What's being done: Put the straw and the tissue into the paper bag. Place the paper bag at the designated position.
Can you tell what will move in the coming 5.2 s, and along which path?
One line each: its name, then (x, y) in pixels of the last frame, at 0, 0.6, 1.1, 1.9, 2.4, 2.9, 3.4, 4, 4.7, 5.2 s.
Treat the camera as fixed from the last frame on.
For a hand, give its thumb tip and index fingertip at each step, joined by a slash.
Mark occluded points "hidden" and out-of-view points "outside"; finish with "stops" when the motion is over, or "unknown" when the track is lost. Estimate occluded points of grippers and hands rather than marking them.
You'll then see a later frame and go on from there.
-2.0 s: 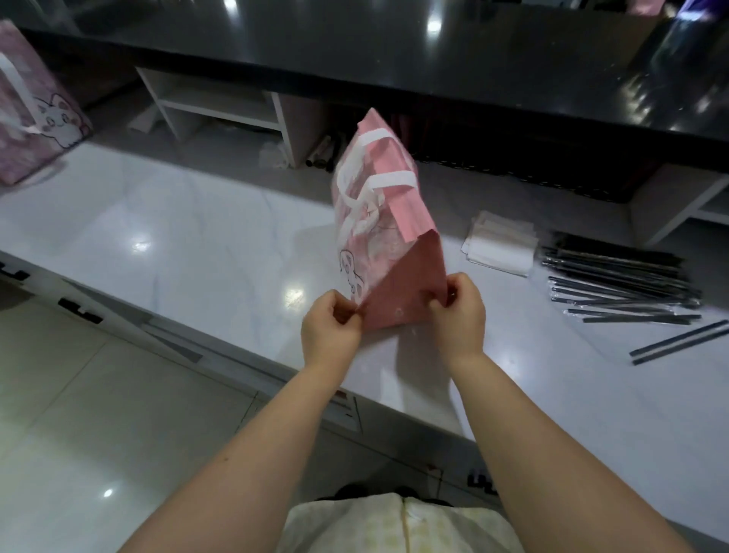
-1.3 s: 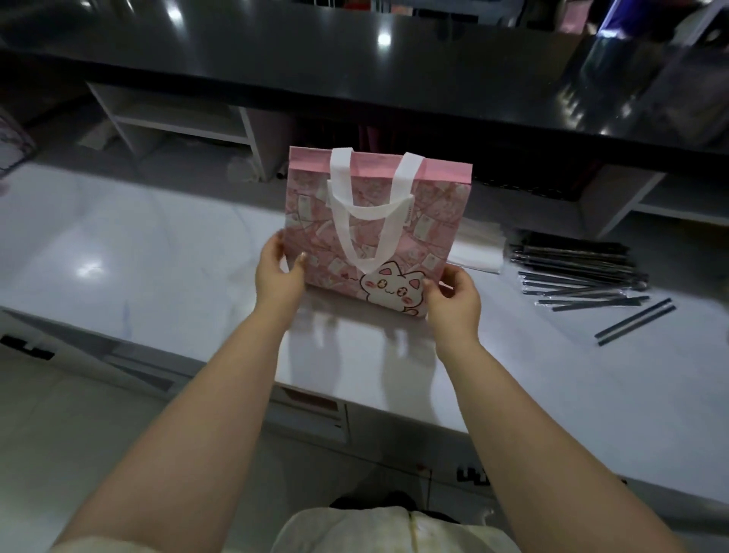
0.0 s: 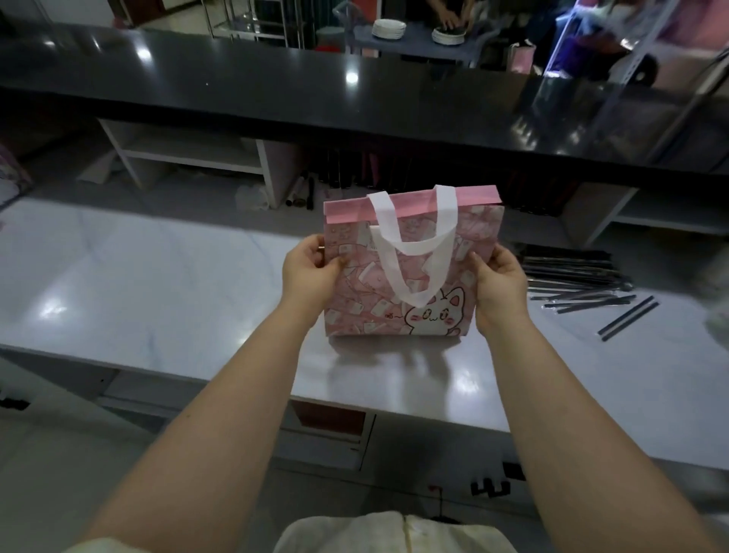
pink cat-print bag: (408, 262) (366, 247) (369, 272) (372, 274) (372, 277) (377, 276) (368, 281) (363, 284) (349, 280) (285, 287)
left hand: (348, 252)/(344, 239) (293, 238)/(291, 223) (326, 165)/(322, 136) (416, 223)/(422, 214) (415, 204)/(412, 197) (404, 185)/(380, 192) (318, 215)/(317, 219) (267, 246)/(277, 240) (286, 337)/(276, 326) (205, 371)/(195, 353)
right hand: (466, 256)/(470, 246) (436, 219)/(430, 218) (424, 207)/(425, 201) (423, 214)/(427, 209) (430, 221)/(423, 211) (422, 209)/(422, 207) (419, 209)/(416, 213) (421, 213)/(410, 215) (412, 304)/(418, 290) (371, 300)/(363, 282)

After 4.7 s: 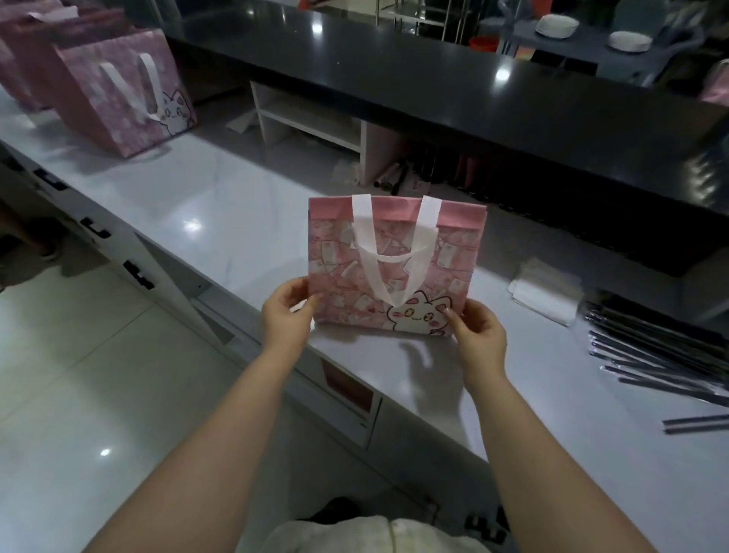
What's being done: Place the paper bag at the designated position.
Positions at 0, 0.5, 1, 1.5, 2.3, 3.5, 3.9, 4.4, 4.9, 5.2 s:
pink cat-print bag: (391, 266) (331, 254) (76, 253) outside outside outside outside outside stops
left hand: (320, 296)/(316, 284) (249, 297)/(246, 281) outside outside outside outside outside outside outside outside
right hand: (444, 309)/(455, 297) (403, 290)/(401, 272) (168, 262)/(172, 239) outside outside outside outside outside outside outside

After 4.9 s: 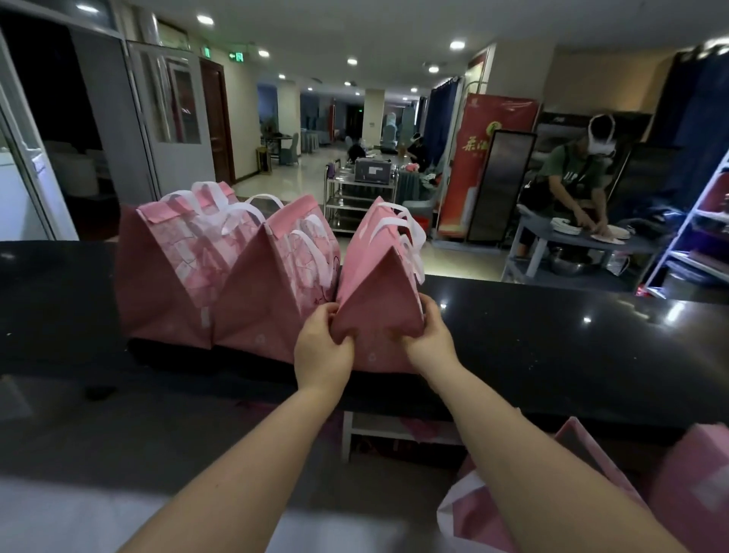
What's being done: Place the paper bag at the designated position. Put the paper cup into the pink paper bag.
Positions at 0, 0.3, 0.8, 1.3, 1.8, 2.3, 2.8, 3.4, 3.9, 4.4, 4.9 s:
pink cat-print bag: (379, 291) (363, 288) (373, 285) stops
left hand: (350, 332)/(341, 308) (325, 335)/(316, 309) (356, 335)/(348, 310) (540, 362)/(526, 322) outside outside outside outside outside outside outside
right hand: (389, 325)/(409, 293) (375, 324)/(395, 291) (405, 346)/(418, 313) (616, 390)/(617, 357) outside outside outside outside outside outside outside

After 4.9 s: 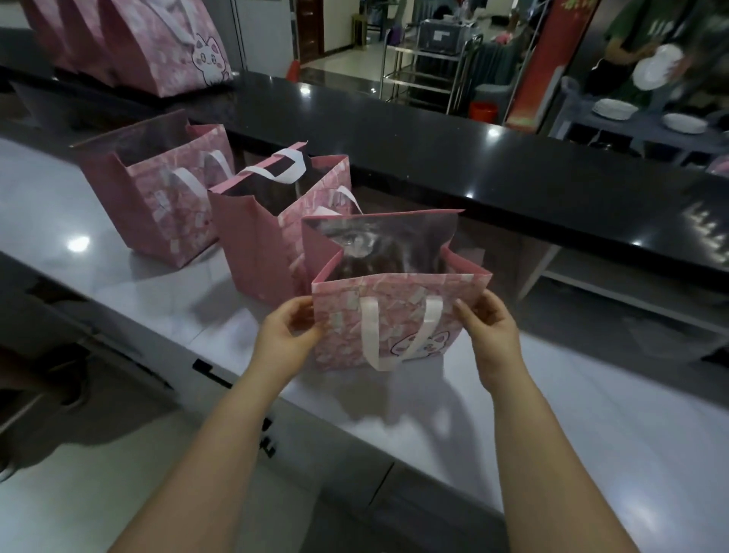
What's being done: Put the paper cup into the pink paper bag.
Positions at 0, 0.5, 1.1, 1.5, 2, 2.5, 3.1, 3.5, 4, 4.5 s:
pink cat-print bag: (393, 299) (414, 325) (491, 391) (644, 523) outside outside outside outside outside outside
left hand: (328, 325)/(324, 302) (319, 354)/(324, 343) (387, 384)/(395, 378) (500, 448)/(510, 448) outside outside outside outside outside outside
right hand: (456, 301)/(460, 288) (479, 368)/(481, 363) (575, 492)/(583, 488) outside unknown

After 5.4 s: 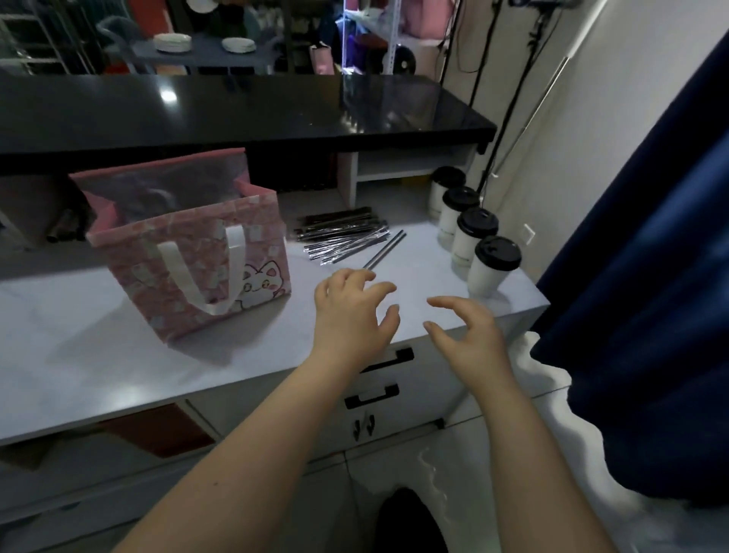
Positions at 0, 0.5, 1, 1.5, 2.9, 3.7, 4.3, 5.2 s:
pink cat-print bag: (191, 251) (191, 251) (191, 251) (191, 251) (215, 253) (220, 258) (220, 267) (199, 274)
white paper cup with black lid: (492, 267) (495, 265) (476, 270) (423, 223) (207, 233) (183, 270) (171, 260) (191, 249)
left hand: (391, 308)/(387, 292) (480, 235)/(472, 218) (458, 239)/(448, 225) (391, 195)/(382, 177) (146, 273)/(126, 171) (142, 272)/(116, 171) (141, 252)/(108, 177) (377, 194)/(377, 177)
right hand: (425, 323)/(425, 301) (501, 254)/(506, 231) (477, 262)/(483, 232) (434, 229)/(423, 190) (185, 240)/(164, 195) (165, 281)/(146, 238) (158, 274)/(148, 233) (397, 194)/(395, 171)

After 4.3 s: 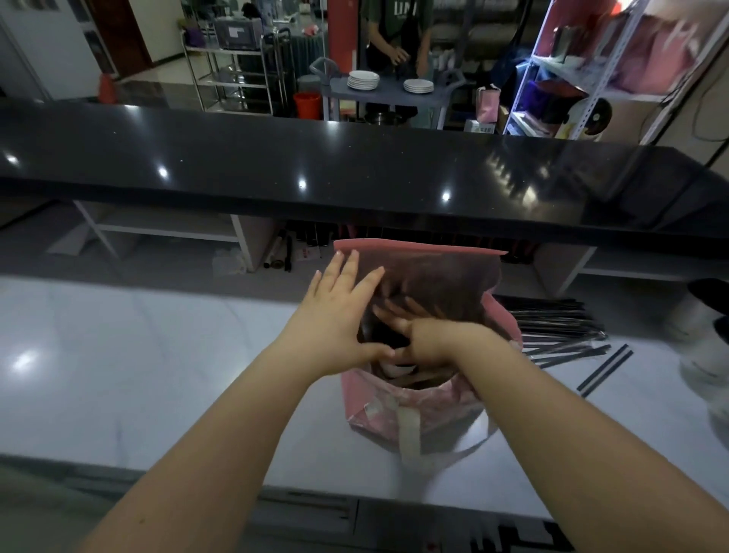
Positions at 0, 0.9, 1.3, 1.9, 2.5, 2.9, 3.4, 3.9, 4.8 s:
pink cat-print bag: (421, 348) (394, 345) (394, 345) (394, 345) (394, 345) (394, 345) (416, 351) (424, 356) (435, 346)
white paper cup with black lid: (387, 336) (420, 339) stops
white paper cup with black lid: (720, 405) (720, 405) (720, 405) (721, 394) (633, 321) (572, 248) (454, 279) (480, 296) (451, 343)
left hand: (395, 348)/(381, 260) (695, 343)/(689, 314) (714, 404)/(699, 370) (708, 387)/(698, 353) (624, 305)/(614, 270) (528, 296)/(520, 254) (437, 317)/(417, 261) (435, 372)/(437, 255) (445, 376)/(434, 264)
right hand: (382, 357)/(374, 304) outside outside outside (683, 349)/(687, 290) (616, 273)/(624, 199) (465, 292)/(462, 221) (475, 314)/(469, 254) (441, 354)/(440, 301)

